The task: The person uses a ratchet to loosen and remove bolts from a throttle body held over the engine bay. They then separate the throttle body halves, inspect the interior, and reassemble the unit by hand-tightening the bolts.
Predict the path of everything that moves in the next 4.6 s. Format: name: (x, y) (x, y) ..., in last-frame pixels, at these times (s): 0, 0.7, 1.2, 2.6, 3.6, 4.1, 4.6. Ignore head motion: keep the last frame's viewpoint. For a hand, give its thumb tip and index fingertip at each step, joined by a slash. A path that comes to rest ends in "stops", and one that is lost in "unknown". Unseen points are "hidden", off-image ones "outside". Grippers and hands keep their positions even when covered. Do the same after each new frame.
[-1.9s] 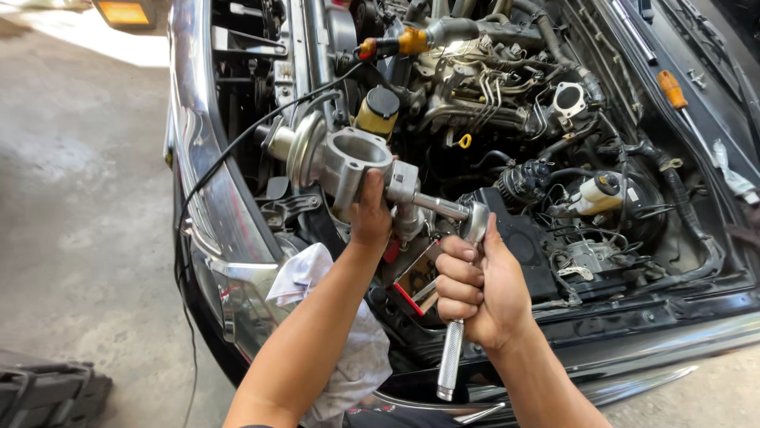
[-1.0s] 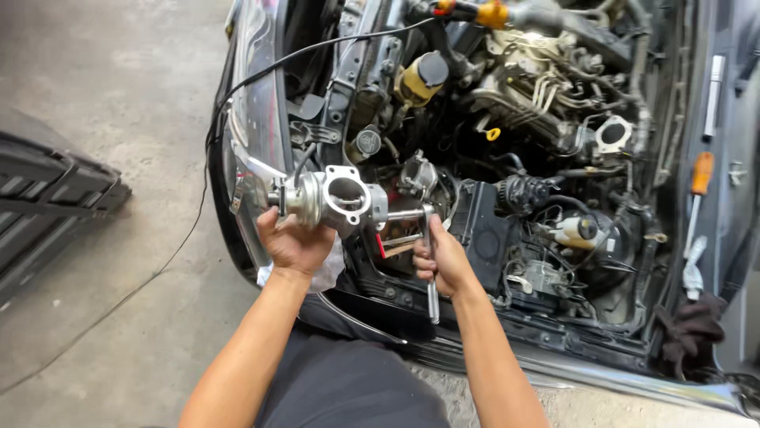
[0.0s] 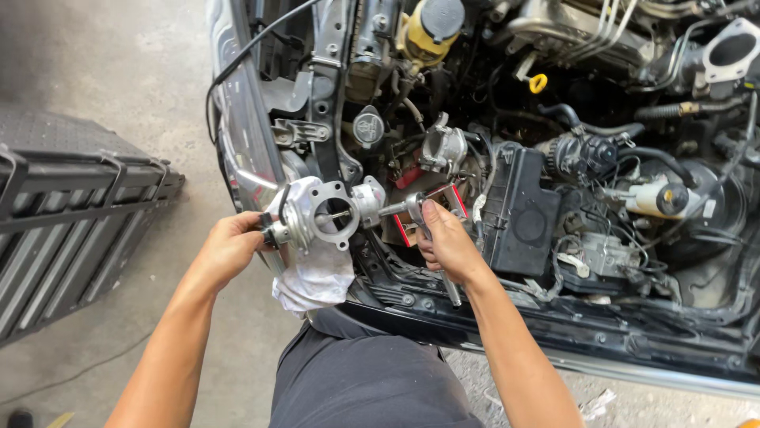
silver metal throttle body: (325, 215) (347, 207) (337, 230) (351, 218) stops
chrome ratchet wrench: (435, 247) (426, 233) (415, 218) (420, 227) (404, 214) (413, 228) (412, 199)
chrome deep socket: (393, 209) (392, 194) (399, 187) (385, 202) (376, 200) (382, 193) (382, 195)
left hand: (267, 233)/(283, 215) (376, 219)/(351, 192) (389, 189)/(388, 186) (359, 244)/(340, 201) stops
right hand: (429, 203)/(416, 220) (430, 184)/(403, 210) (421, 169)/(387, 192) (426, 242)/(426, 262) (395, 230)/(402, 219) (394, 172)/(390, 177) (390, 175)/(393, 179)

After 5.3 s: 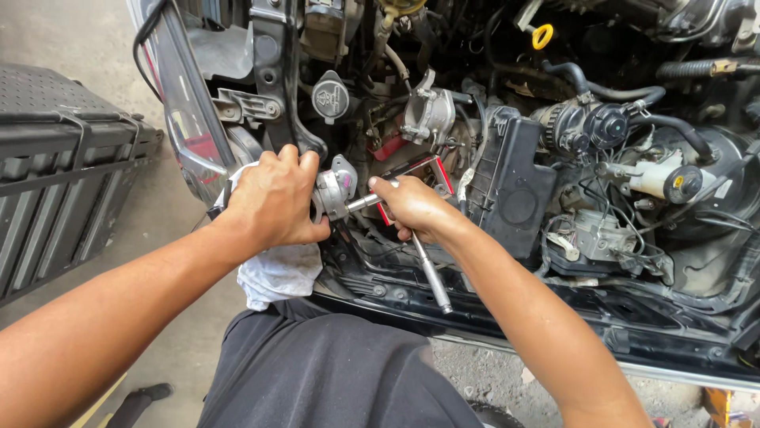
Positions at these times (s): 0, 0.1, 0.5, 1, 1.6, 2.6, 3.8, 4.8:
silver metal throttle body: (325, 194) (325, 193) (324, 194) (322, 196) (318, 194) (321, 194) (283, 200) (283, 200)
chrome ratchet wrench: (420, 250) (419, 251) (396, 201) (390, 205) (385, 196) (383, 187) (450, 273) (528, 206)
chrome deep socket: (361, 202) (360, 204) (361, 208) (351, 215) (350, 205) (351, 202) (434, 260) (392, 271)
left hand: (323, 222)/(298, 175) (323, 222)/(299, 175) (321, 228)/(299, 180) (321, 229)/(298, 179) (319, 223)/(295, 169) (317, 224)/(295, 165) (423, 275)/(432, 232) (386, 281)/(391, 262)
right hand: (372, 180)/(385, 205) (371, 183)/(385, 208) (370, 183)/(380, 194) (375, 189)/(383, 195) (373, 175)/(383, 184) (356, 183)/(372, 180) (462, 282)/(460, 254) (513, 167)/(548, 154)

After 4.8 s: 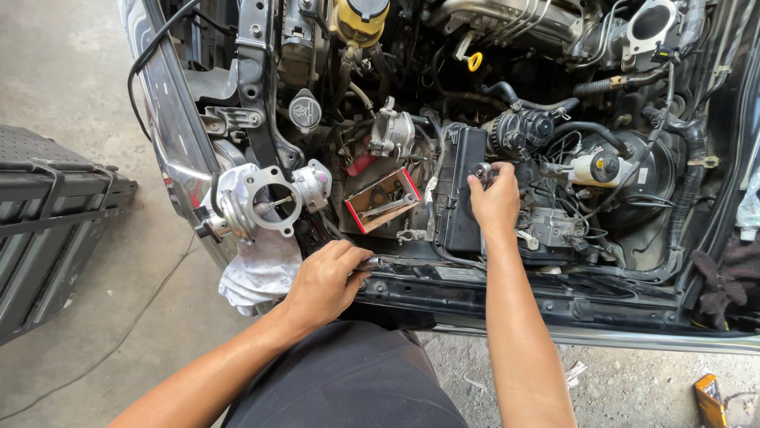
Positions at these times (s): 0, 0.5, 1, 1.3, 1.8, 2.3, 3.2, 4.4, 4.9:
silver metal throttle body: (266, 202) (266, 202) (266, 202) (266, 202) (266, 196) (277, 190) (325, 196) (434, 140) (429, 137)
chrome deep socket: (369, 264) (373, 262) (345, 253) (368, 244) hidden hidden (442, 226) (514, 108) (483, 95)
left hand: (365, 274)/(368, 255) (370, 275)/(371, 255) (353, 267)/(345, 247) (232, 225)/(191, 220) (245, 206)/(237, 203) (249, 198)/(237, 186) (281, 205)/(269, 175) (394, 139)/(422, 114) (389, 133)/(419, 107)
right hand: (467, 173)/(495, 160) (473, 177)/(508, 159) (347, 252)/(335, 241) (365, 232)/(359, 241) (285, 214)/(303, 221) (296, 204)/(304, 216) (442, 220)/(434, 213) (514, 124)/(528, 98) (471, 98)/(487, 64)

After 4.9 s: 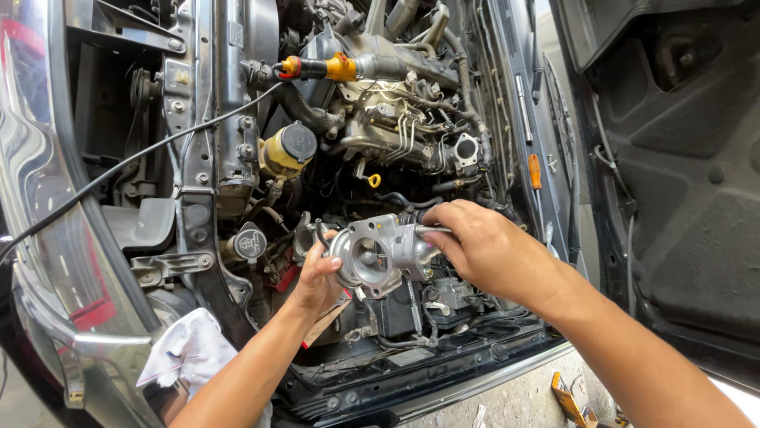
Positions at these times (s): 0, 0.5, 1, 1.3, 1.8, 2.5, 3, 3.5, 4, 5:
silver metal throttle body: (378, 253) (381, 247) (378, 246) (376, 245) (383, 252) (369, 268) (350, 249) (349, 251) (345, 248) (353, 259)
chrome deep socket: (432, 229) (450, 254) (445, 264) (468, 260) hidden hidden (409, 274) (398, 278) stops
small brass-colored bolt: hidden hidden hidden (420, 264) (420, 264) (420, 264) (396, 264) (373, 264) (369, 260) (377, 269)
left hand: (340, 254)/(350, 227) (340, 251)/(347, 221) (339, 252)/(364, 221) (333, 250)/(366, 220) (338, 261)/(371, 223) (370, 293)/(351, 260) (370, 273)/(339, 248) (370, 272)/(331, 245) (367, 267)/(327, 245) (373, 276)/(336, 251)
right hand: (427, 232)/(430, 211) (435, 244)/(450, 258) (438, 271)/(431, 252) (464, 269)/(465, 252) (374, 296)/(396, 259) (354, 309)/(362, 272) (386, 267)/(391, 262) (381, 269)/(386, 265) stops

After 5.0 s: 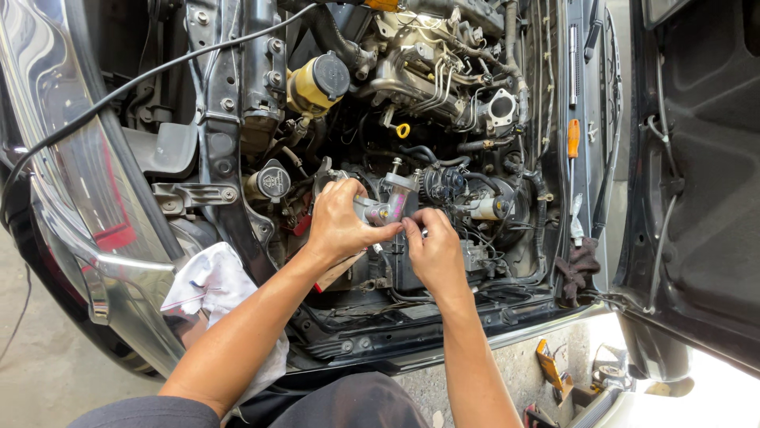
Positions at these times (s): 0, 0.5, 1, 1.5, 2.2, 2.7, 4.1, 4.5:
right hand: (406, 221)/(412, 218) (405, 228)/(409, 221) (405, 231)/(410, 218) (401, 226)/(406, 226) (405, 227)/(410, 221) (403, 225)/(409, 226) (403, 237)/(405, 226) (401, 226)/(405, 229)

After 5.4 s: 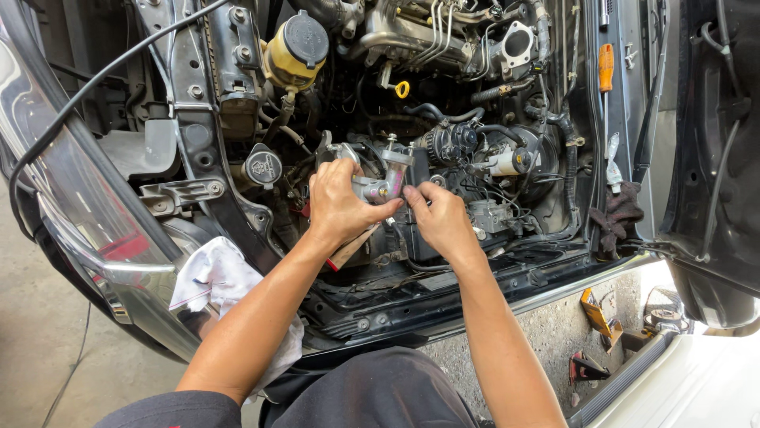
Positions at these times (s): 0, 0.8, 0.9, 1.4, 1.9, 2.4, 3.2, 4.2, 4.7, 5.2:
chrome deep socket: hidden (436, 208) (439, 207) (435, 212) (432, 217) hidden hidden (411, 206) (418, 210) (424, 209)
small brass-colored bolt: (405, 195) (410, 205) (410, 204) (436, 212) hidden hidden hidden hidden hidden hidden
small brass-colored bolt: (382, 191) (382, 191) (382, 191) (382, 191) (382, 191) (377, 196) (380, 190) (384, 202) (386, 208) (398, 208)
right hand: (408, 193)/(415, 197) (416, 208)/(414, 200) (419, 206)/(419, 197) (436, 219)/(436, 208) (409, 202)/(416, 195) (392, 194)/(395, 180) (388, 198)/(386, 184) (386, 203)/(383, 191) (390, 208)/(386, 196) (393, 210)/(396, 195)

